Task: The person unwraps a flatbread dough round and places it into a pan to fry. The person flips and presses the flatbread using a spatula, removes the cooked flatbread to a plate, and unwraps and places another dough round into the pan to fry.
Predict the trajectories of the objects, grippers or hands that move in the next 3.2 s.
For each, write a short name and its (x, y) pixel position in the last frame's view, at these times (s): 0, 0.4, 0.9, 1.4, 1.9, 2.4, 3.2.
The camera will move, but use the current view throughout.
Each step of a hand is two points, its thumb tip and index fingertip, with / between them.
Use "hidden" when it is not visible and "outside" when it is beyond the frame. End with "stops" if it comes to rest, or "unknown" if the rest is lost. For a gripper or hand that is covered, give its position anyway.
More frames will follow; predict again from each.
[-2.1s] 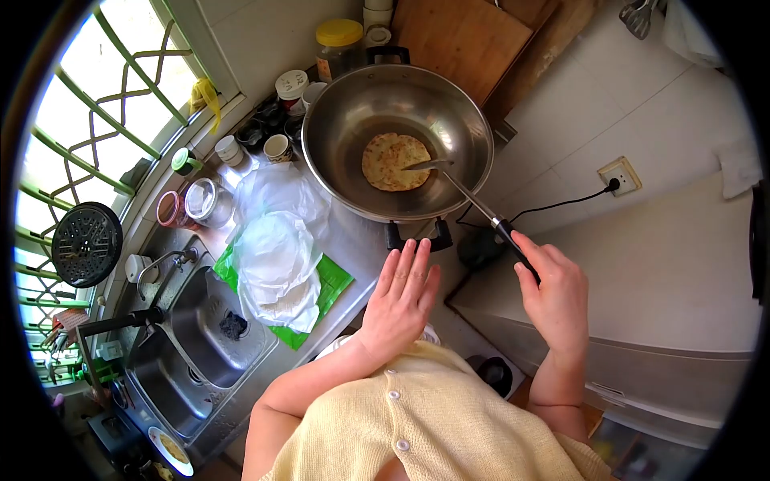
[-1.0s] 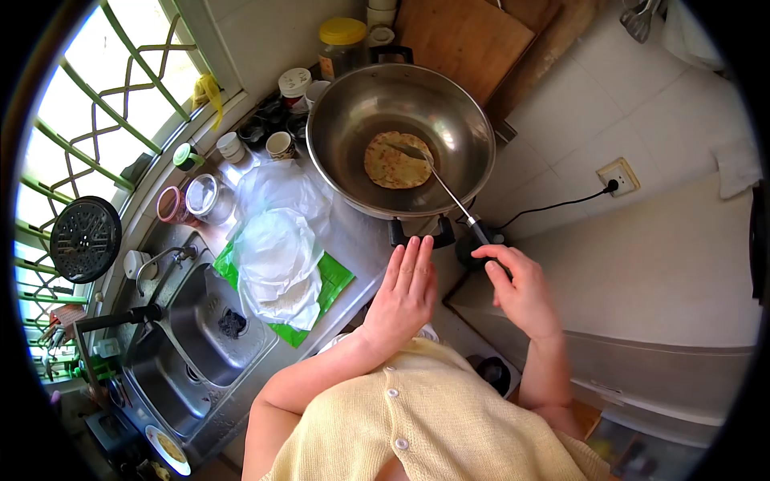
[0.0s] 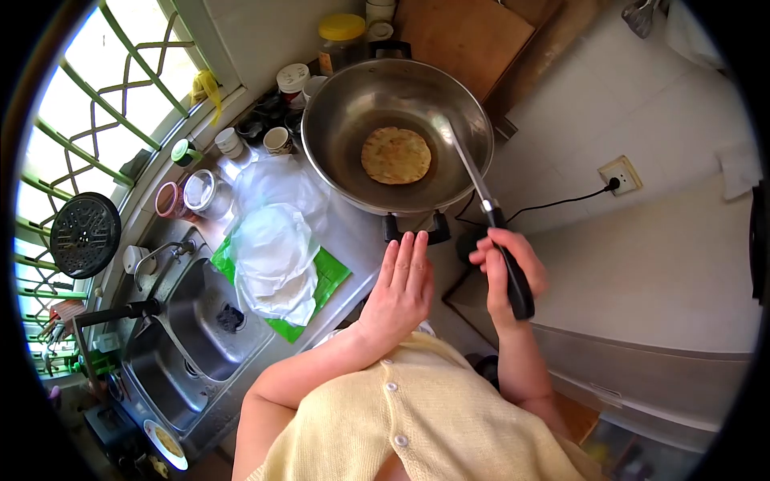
metal spatula with black handle: (478, 180) (465, 211) (459, 215) (444, 207) (443, 181) (422, 185) (463, 194)
round golden flatbread: (396, 155) (396, 155) (396, 155) (396, 155) (374, 126) (375, 128) (388, 149)
right hand: (488, 254)/(493, 233) (486, 253)/(488, 244) (481, 250)/(483, 241) (470, 245)/(470, 229) (456, 213)/(456, 207) (438, 218)/(438, 210) (487, 236)/(487, 229)

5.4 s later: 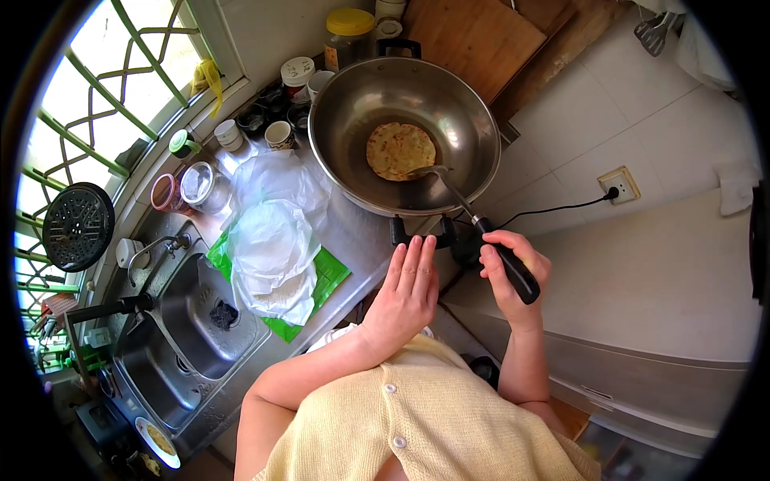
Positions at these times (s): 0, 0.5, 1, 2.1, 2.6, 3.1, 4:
metal spatula with black handle: (466, 206) (461, 209) (428, 170) (437, 174) (455, 160) (460, 204) (466, 206)
round golden flatbread: (401, 152) (401, 151) (368, 127) (397, 131) (399, 152) (392, 178) (397, 174)
right hand: (484, 247)/(488, 238) (479, 249)/(483, 240) (444, 197)/(443, 189) (461, 195)/(457, 189) (466, 181)/(464, 172) (492, 224)/(486, 217) (494, 231)/(493, 223)

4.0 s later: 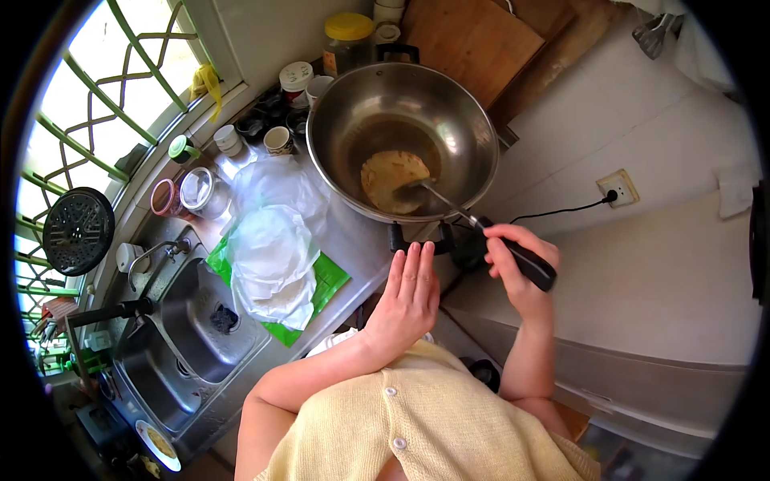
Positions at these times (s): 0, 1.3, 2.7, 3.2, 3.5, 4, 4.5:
metal spatula with black handle: (463, 213) (457, 220) (456, 190) (461, 213) (459, 213) (460, 214) (463, 159)
round golden flatbread: (395, 182) (383, 179) (410, 177) (411, 178) (411, 178) (411, 178) (378, 129)
right hand: (491, 237)/(490, 230) (484, 246)/(484, 239) (472, 216)/(474, 209) (489, 244)/(492, 238) (486, 249)/(490, 239) (496, 253)/(496, 240) (503, 205)/(506, 196)

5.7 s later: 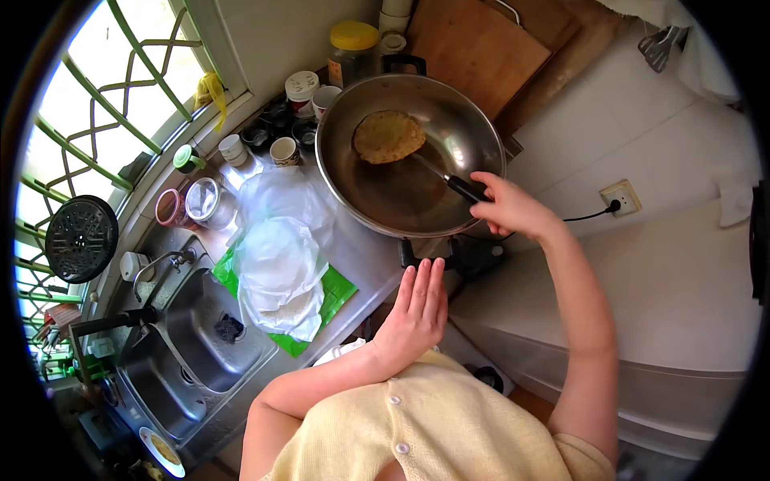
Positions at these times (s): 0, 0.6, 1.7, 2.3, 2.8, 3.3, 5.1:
metal spatula with black handle: (438, 172) (474, 181) (469, 183) (485, 173) (459, 160) (481, 183) (474, 196)
round golden flatbread: (389, 136) (408, 143) (405, 152) (404, 149) (404, 152) (405, 175) (405, 175)
right hand: (474, 212)/(467, 192) (513, 249)/(513, 210) (506, 240)/(500, 211) (521, 237)/(519, 208) (492, 206)/(478, 177) (507, 258)/(514, 229) (479, 281)/(476, 262)

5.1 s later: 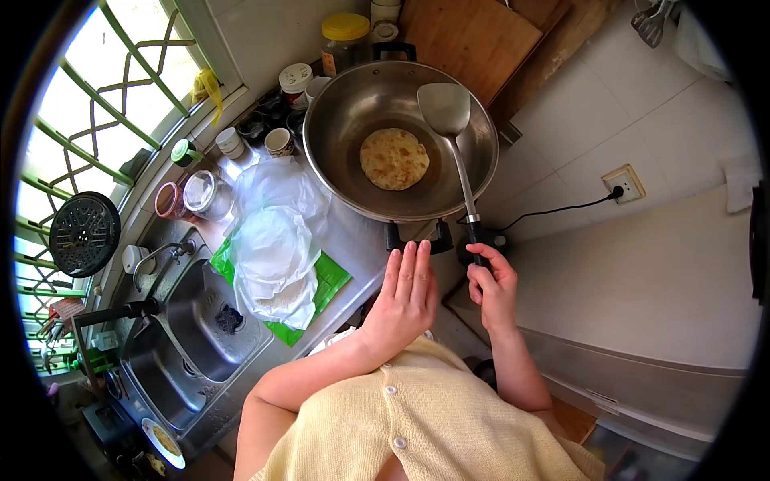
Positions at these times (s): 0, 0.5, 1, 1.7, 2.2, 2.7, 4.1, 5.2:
metal spatula with black handle: (463, 178) (464, 178) (463, 179) (463, 179) (464, 179) (464, 178) (472, 200) (428, 163)
round golden flatbread: (393, 159) (393, 159) (393, 159) (393, 159) (393, 159) (393, 159) (393, 159) (369, 128)

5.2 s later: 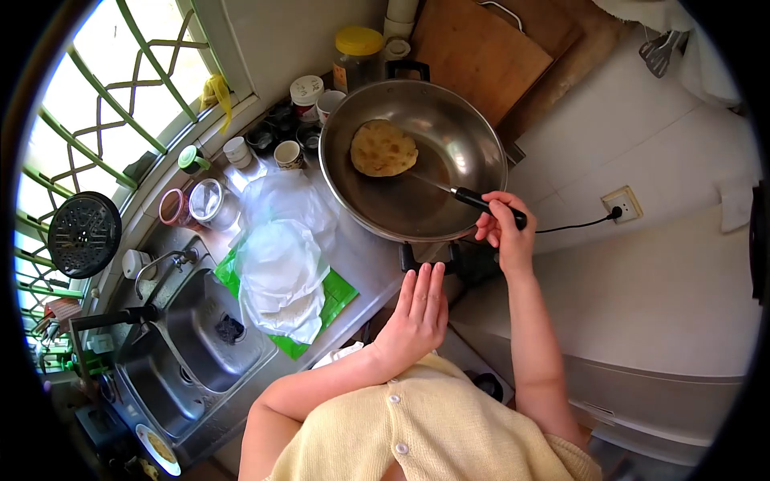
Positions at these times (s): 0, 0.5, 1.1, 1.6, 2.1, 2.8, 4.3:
metal spatula with black handle: (443, 186) (465, 202) (443, 230) (452, 207) (483, 211) (469, 212) (469, 213)
round golden flatbread: (384, 148) (399, 147) (391, 193) (413, 177) stops
right hand: (496, 201)/(487, 198) (497, 280)/(489, 273) (481, 300)/(478, 292) (483, 286)/(480, 278) (519, 257)/(511, 253) (493, 276)/(491, 270) (495, 276)/(491, 271)

